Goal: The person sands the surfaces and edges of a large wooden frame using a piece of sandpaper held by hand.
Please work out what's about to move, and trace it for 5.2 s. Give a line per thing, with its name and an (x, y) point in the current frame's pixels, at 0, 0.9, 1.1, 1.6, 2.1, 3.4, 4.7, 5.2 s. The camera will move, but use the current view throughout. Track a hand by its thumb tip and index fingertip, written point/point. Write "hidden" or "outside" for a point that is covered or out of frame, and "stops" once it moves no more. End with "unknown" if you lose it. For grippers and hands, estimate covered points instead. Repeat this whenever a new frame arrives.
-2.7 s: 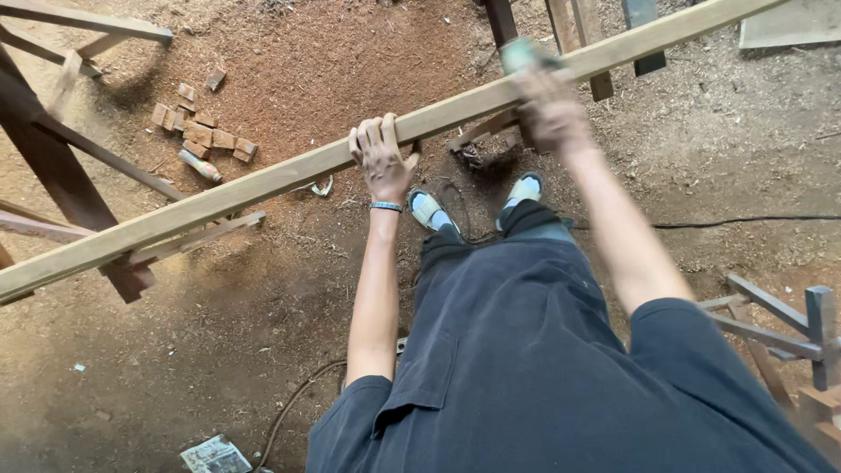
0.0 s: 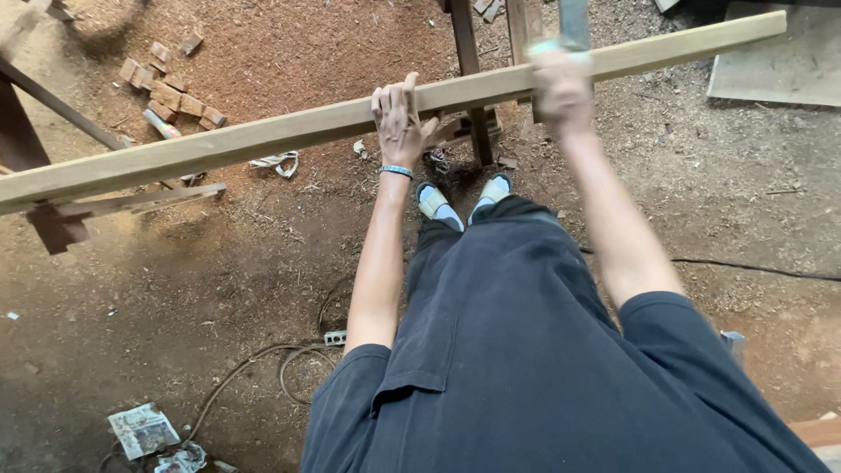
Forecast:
green folded sandpaper: (555, 58) (686, 41) (611, 43) (797, 19) (834, 2) (801, 11) (730, 31) (796, 3)
left hand: (441, 122)/(412, 74) (450, 121)/(423, 68) (492, 112)/(476, 52) (528, 102)/(514, 63) (519, 95)/(514, 62) (524, 91)/(504, 65) (537, 91)/(513, 66) (531, 89)/(511, 63)
right hand: (540, 57)/(534, 75) (645, 53)/(656, 34) (574, 71)/(588, 52) (752, 19)/(736, 21) outside/(778, 18) outside/(745, 22) (692, 33)/(686, 43) (767, 10)/outside

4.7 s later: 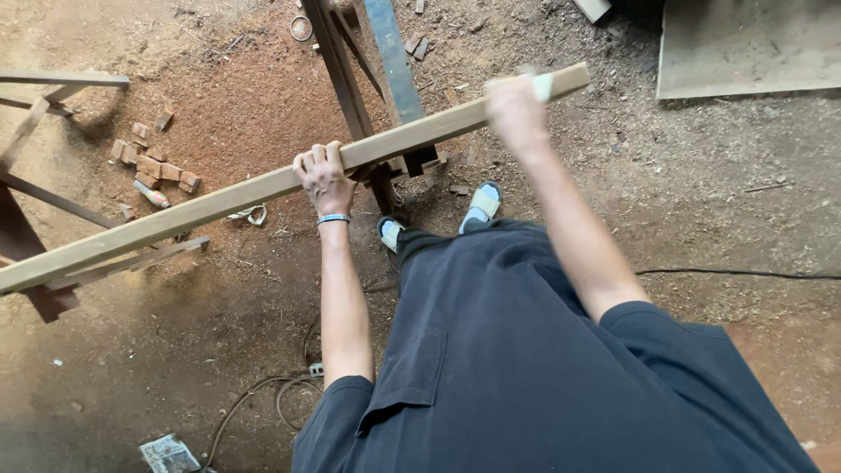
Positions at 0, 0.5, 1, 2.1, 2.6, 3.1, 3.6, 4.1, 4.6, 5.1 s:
green folded sandpaper: (532, 87) (584, 55) (416, 114) (437, 94) (538, 76) (306, 192) (450, 106) (339, 135) (238, 174) (318, 167)
left hand: (370, 162)/(335, 147) (364, 162)/(332, 146) (360, 176)/(331, 145) (350, 172)/(326, 137) (365, 195)/(326, 162) (346, 311)/(332, 297) (279, 312)/(277, 306) (199, 208)/(192, 199) (127, 201)/(129, 194) (92, 217)/(125, 229)
right hand: (499, 93)/(495, 102) (558, 65)/(557, 51) (429, 144)/(409, 128) (419, 123)/(418, 119) (503, 105)/(516, 74) (329, 207)/(314, 200) (433, 124)/(442, 98) (325, 154)/(326, 156) (226, 198)/(222, 179) (293, 167)/(302, 146)

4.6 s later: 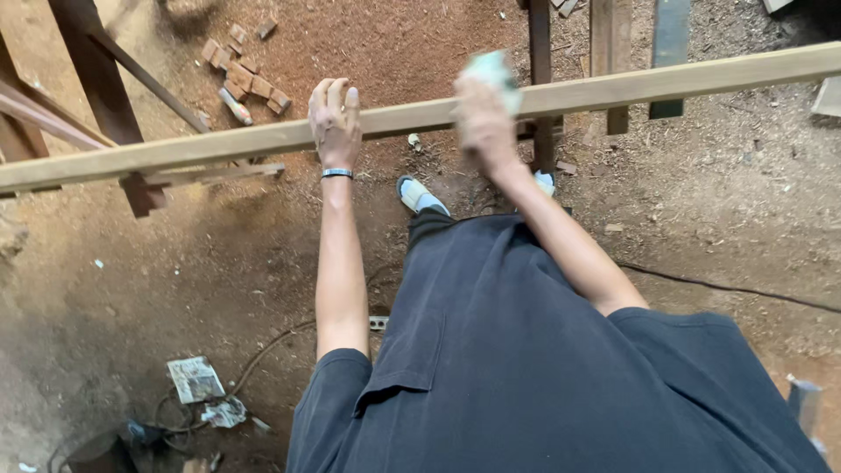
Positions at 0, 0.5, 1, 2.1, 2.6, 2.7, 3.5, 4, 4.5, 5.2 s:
green folded sandpaper: (490, 80) (598, 89) (472, 79) (312, 104) (415, 115) (404, 114) (412, 101) (264, 110) (159, 125) (213, 120)
left hand: (348, 86)/(341, 80) (304, 97)/(315, 121) (300, 121)/(297, 114) (195, 162)/(159, 124) (197, 160)/(152, 140) (194, 162)/(150, 139) (190, 162)/(160, 137) (192, 163)/(155, 133) (67, 169)/(29, 155) (59, 164)/(28, 157)
right hand: (467, 105)/(463, 83) (554, 85)/(581, 61) (459, 116)/(456, 88) (290, 108)/(293, 104) (375, 117)/(386, 100) (374, 118)/(396, 97) (381, 106)/(401, 83) (266, 136)/(256, 124) (148, 147)/(155, 127) (195, 140)/(200, 123)

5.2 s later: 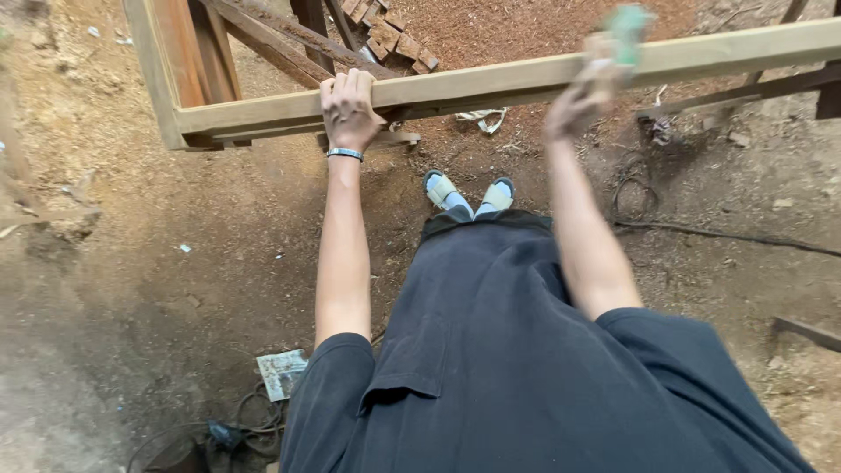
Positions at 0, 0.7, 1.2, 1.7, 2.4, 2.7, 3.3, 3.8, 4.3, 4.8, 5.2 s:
green folded sandpaper: (624, 39) (669, 40) (405, 85) (370, 85) (446, 77) (254, 101) (271, 93) (200, 84) (239, 65) (203, 84) (176, 80)
left hand: (392, 100)/(368, 88) (375, 103)/(364, 89) (314, 132)/(283, 72) (268, 133)/(235, 104) (256, 133)/(235, 103) (260, 131)/(234, 100) (157, 159)/(126, 109) (115, 109)/(82, 62) (155, 86)/(143, 45) (145, 87)/(145, 53) (117, 81)/(125, 47)
right hand: (578, 68)/(577, 48) (650, 59)/(654, 37) (408, 108)/(398, 100) (365, 116)/(373, 111) (443, 80)/(432, 91) (264, 124)/(262, 129) (262, 111)/(274, 109) (173, 96)/(195, 76) (208, 67)/(234, 88) (188, 106)/(190, 92) (149, 79)/(178, 63)

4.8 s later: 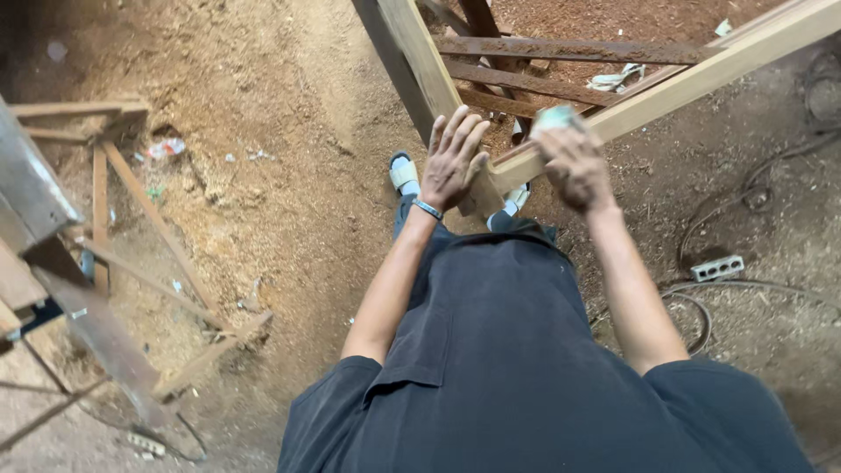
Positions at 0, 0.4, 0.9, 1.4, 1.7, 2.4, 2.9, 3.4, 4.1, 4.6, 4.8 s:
green folded sandpaper: (557, 124) (530, 131) (471, 91) (469, 105) (488, 153) (454, 103) outside (458, 108) (463, 147) (421, 22) (461, 111)
left hand: (486, 152)/(482, 119) (467, 156)/(475, 119) (419, 85)/(430, 13) (422, 86)/(432, 19) (417, 88)/(420, 17) outside outside outside outside outside outside
right hand: (543, 152)/(535, 139) (502, 140)/(512, 115) (424, 99)/(453, 72) (420, 111)/(453, 85) (436, 155)/(471, 133) (418, 97)/(447, 84) outside (417, 75)/(460, 86) (469, 103)/(454, 121) (378, 32)/(403, 9) (418, 106)/(448, 91)

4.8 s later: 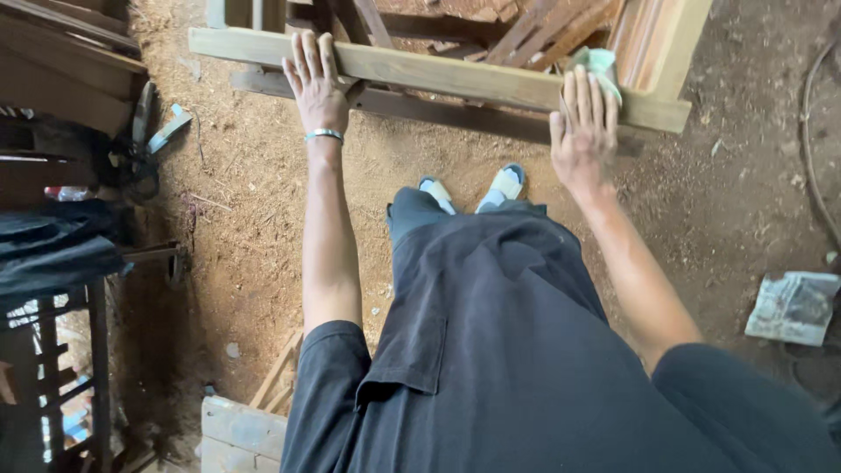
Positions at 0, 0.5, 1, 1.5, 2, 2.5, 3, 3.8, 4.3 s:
green folded sandpaper: (595, 75) (419, 51) (424, 38) (465, 53) (295, 20) (393, 43) (425, 73) (402, 51) (441, 50)
left hand: (367, 82)/(322, 30) (360, 81)/(318, 30) (248, 70)/(183, 15) (245, 65)/(184, 12) (242, 75)/(189, 12) (311, 68)/(302, 11) (426, 115)/(416, 55) (415, 94)/(415, 54) (452, 86)/(448, 47)
right hand: (550, 112)/(566, 74) (388, 98)/(396, 55) (394, 53)/(401, 40) (434, 71)/(439, 40) (274, 61)/(276, 22) (357, 112)/(371, 44) (487, 55)/(487, 55) (517, 47)/(517, 77) (521, 48)/(521, 77)

